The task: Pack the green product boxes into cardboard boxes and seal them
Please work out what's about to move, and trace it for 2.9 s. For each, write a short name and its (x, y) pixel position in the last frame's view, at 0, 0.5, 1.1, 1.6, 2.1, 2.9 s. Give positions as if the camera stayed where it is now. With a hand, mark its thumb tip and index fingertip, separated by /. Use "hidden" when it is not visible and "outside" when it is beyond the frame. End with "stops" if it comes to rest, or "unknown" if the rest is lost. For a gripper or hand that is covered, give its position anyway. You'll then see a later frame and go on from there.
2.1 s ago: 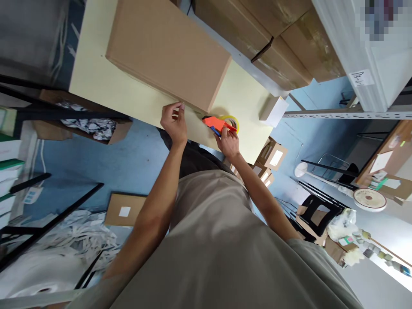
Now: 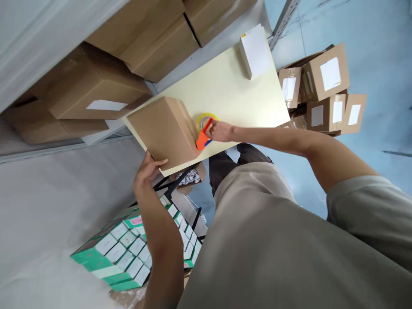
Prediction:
orange tape dispenser with yellow tape roll: (206, 131) (215, 122) (227, 111) (203, 133) (226, 118) hidden
left hand: (168, 154)/(161, 144) (188, 115)/(154, 103) (188, 122)/(158, 105) (190, 142)/(173, 118) (194, 147)/(182, 125) (195, 155)/(193, 131)

